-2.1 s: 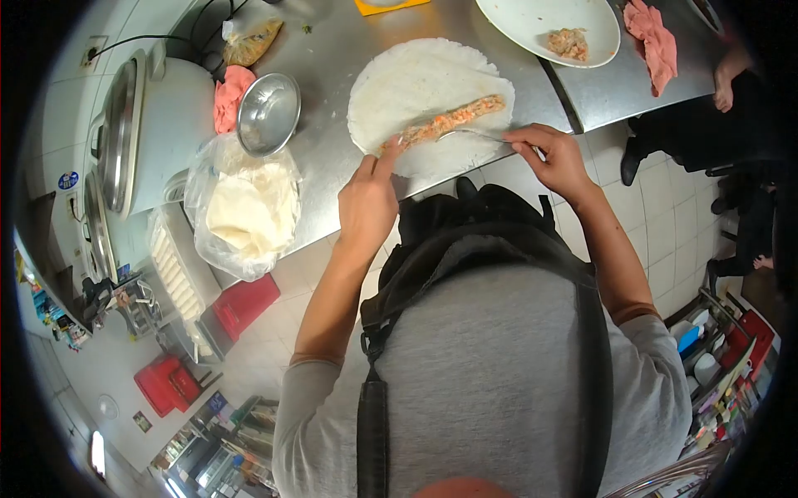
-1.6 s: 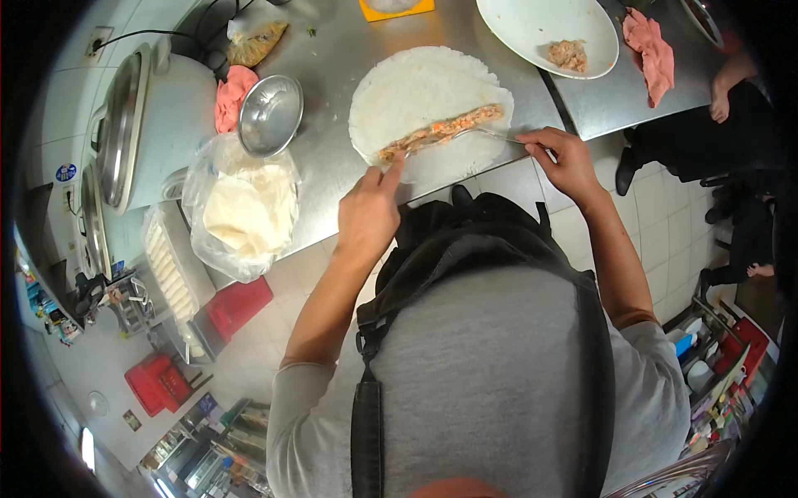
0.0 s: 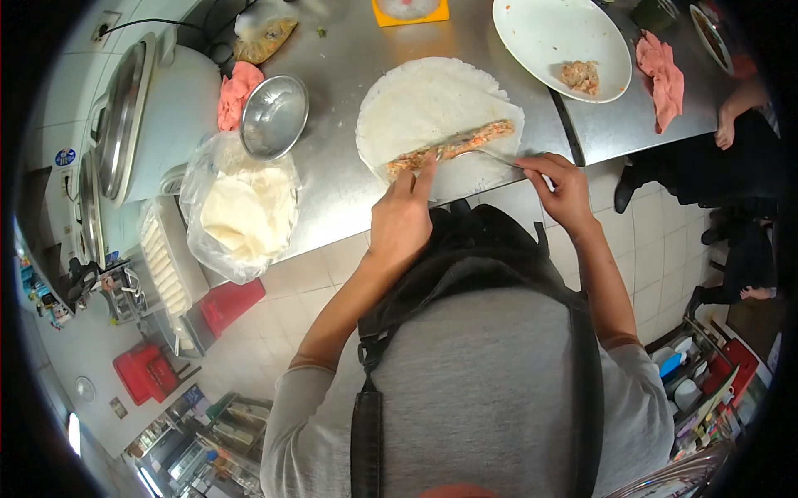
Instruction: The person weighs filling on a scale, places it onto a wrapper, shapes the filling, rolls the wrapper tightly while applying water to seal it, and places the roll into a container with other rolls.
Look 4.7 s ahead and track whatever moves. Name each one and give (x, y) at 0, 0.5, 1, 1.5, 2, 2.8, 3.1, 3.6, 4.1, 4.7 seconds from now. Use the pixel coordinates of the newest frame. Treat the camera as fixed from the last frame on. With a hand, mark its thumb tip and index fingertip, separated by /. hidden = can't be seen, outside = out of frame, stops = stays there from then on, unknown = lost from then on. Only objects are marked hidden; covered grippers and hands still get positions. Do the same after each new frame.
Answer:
metal fork: (490, 153) (514, 146) (486, 161) (452, 169) (463, 166) (576, 62) (583, 70) (589, 74) stops
metal spoon: (436, 152) (473, 140) (407, 160) (391, 173) (419, 161) (531, 36) stops
left hand: (409, 198)/(427, 153) (434, 180)/(456, 137) (381, 199)/(399, 160) (365, 214)/(376, 176) (386, 205)/(398, 166) (506, 45)/(519, 40) (472, 112)/(471, 94) (426, 171)/(425, 153) (400, 180)/(403, 157) (389, 181)/(389, 159)
right hand: (526, 171)/(518, 162) (554, 164)/(547, 154) (519, 176)/(512, 168) (489, 183)/(479, 177) (499, 179)/(490, 170) (609, 89)/(605, 77) (602, 98)/(598, 87) (511, 174)/(502, 159) (499, 184)/(495, 175) (498, 180)/(498, 175)

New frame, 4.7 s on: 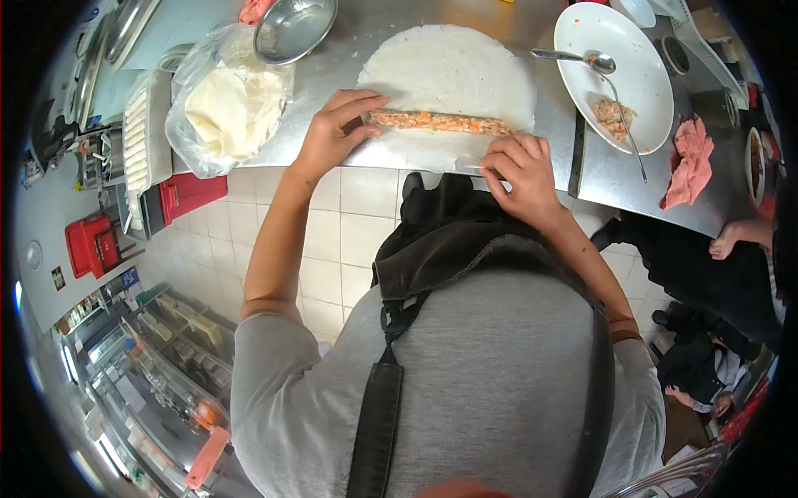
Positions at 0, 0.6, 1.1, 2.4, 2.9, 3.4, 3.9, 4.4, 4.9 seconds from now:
round white spring roll wrapper: (446, 98) (458, 99) (461, 103) (441, 84) (435, 87) (458, 88) (463, 97) stops
left hand: (379, 127)/(387, 106) (421, 96)/(453, 85) (509, 94)/(535, 105) (284, 10)/outside (257, 9)/(279, 14) (439, 52)/(479, 62) (481, 90)/(505, 73) (483, 74)/(512, 55) (471, 75)/(502, 55)
right hand: (487, 171)/(488, 167) (533, 124)/(539, 123) (528, 126)/(536, 116) (499, 129)/(503, 110) (500, 128)/(504, 107) (507, 127)/(517, 111) (507, 128)/(515, 118) stops

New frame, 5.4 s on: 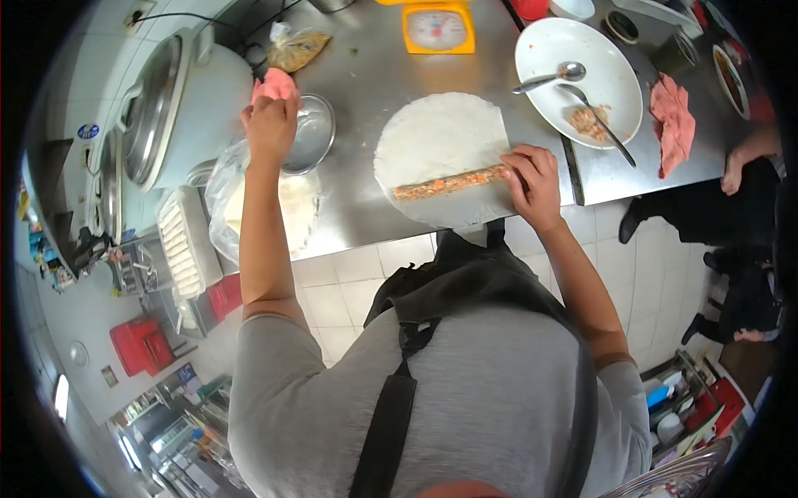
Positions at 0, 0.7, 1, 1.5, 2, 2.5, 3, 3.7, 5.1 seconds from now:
left hand: (302, 99)/(296, 93) (286, 80)/(285, 118) (308, 67)/(322, 107) (403, 166)/(399, 143) (406, 172)/(404, 138) unknown

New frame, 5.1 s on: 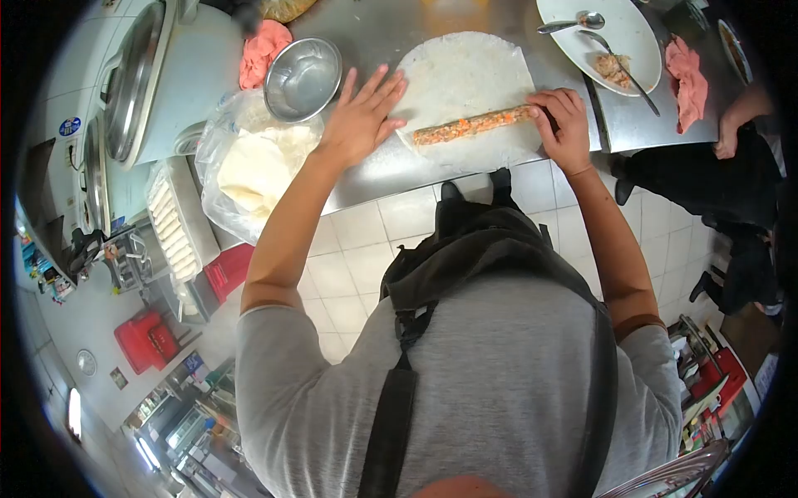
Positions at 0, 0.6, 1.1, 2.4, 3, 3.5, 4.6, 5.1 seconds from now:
left hand: (400, 123)/(406, 83) (402, 140)/(408, 104) (390, 140)/(401, 133) (400, 95)/(414, 87) (382, 114)/(410, 91) (284, 84)/(304, 72) (379, 120)/(420, 101) (421, 171)/(425, 157)
right hand: (532, 110)/(532, 101) (535, 110)/(534, 99) (434, 178)/(440, 166) (406, 150)/(412, 133) (406, 148)/(419, 136) (410, 152)/(416, 136) (516, 158)/(517, 142) (549, 143)/(546, 129)

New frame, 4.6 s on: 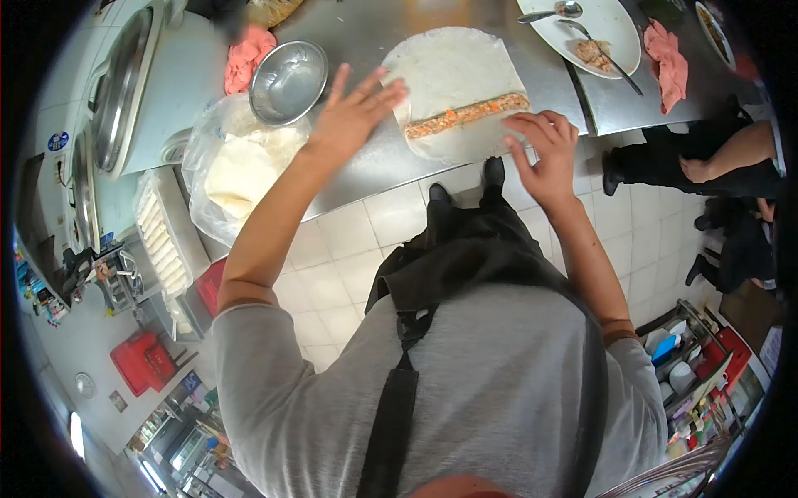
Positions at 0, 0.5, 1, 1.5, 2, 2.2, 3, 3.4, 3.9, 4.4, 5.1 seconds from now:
round white spring roll wrapper: (456, 93) (456, 99) (462, 99) (462, 97) (456, 83) (450, 76) (447, 71) (445, 75) stops
left hand: (366, 117)/(406, 95) (411, 165)/(414, 149) (411, 162)/(410, 146) (412, 163)/(422, 146) (409, 138)/(409, 130) (396, 118)/(395, 115) (406, 119)/(412, 103) (428, 128)/(412, 89) (427, 125)/(394, 78) (437, 126)/(416, 70) (454, 124)/(443, 66)
right hand: (505, 143)/(506, 128) (537, 129)/(533, 116) (535, 133)/(529, 121) (529, 130)/(527, 124) (523, 103)/(523, 98) (515, 85)/(516, 81) (513, 93)/(501, 81) (502, 107)/(489, 83) (504, 104)/(488, 78) (493, 108)/(472, 76) (484, 112)/(457, 81)

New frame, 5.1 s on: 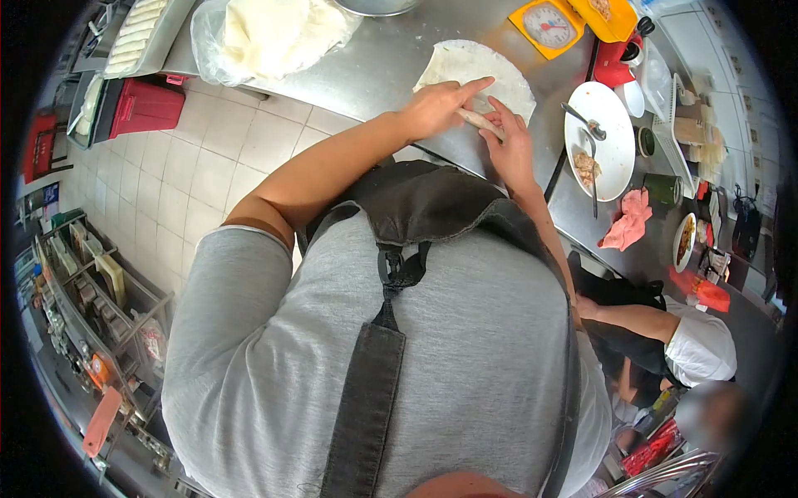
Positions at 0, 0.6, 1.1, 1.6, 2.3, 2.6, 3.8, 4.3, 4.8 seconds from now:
left hand: (455, 122)/(492, 81) (472, 130)/(502, 78) (477, 131)/(506, 79) (491, 137)/(523, 88) (436, 109)/(476, 56) (453, 115)/(490, 65) (452, 107)/(487, 69) (457, 101)/(490, 68) (459, 93)/(489, 58)
right hand: (483, 134)/(489, 99) (478, 130)/(487, 93) (484, 140)/(493, 97) (488, 137)/(500, 99) (482, 138)/(491, 92) (467, 129)/(474, 84) (471, 119)/(472, 100) (474, 115)/(471, 99) (474, 112)/(474, 93)

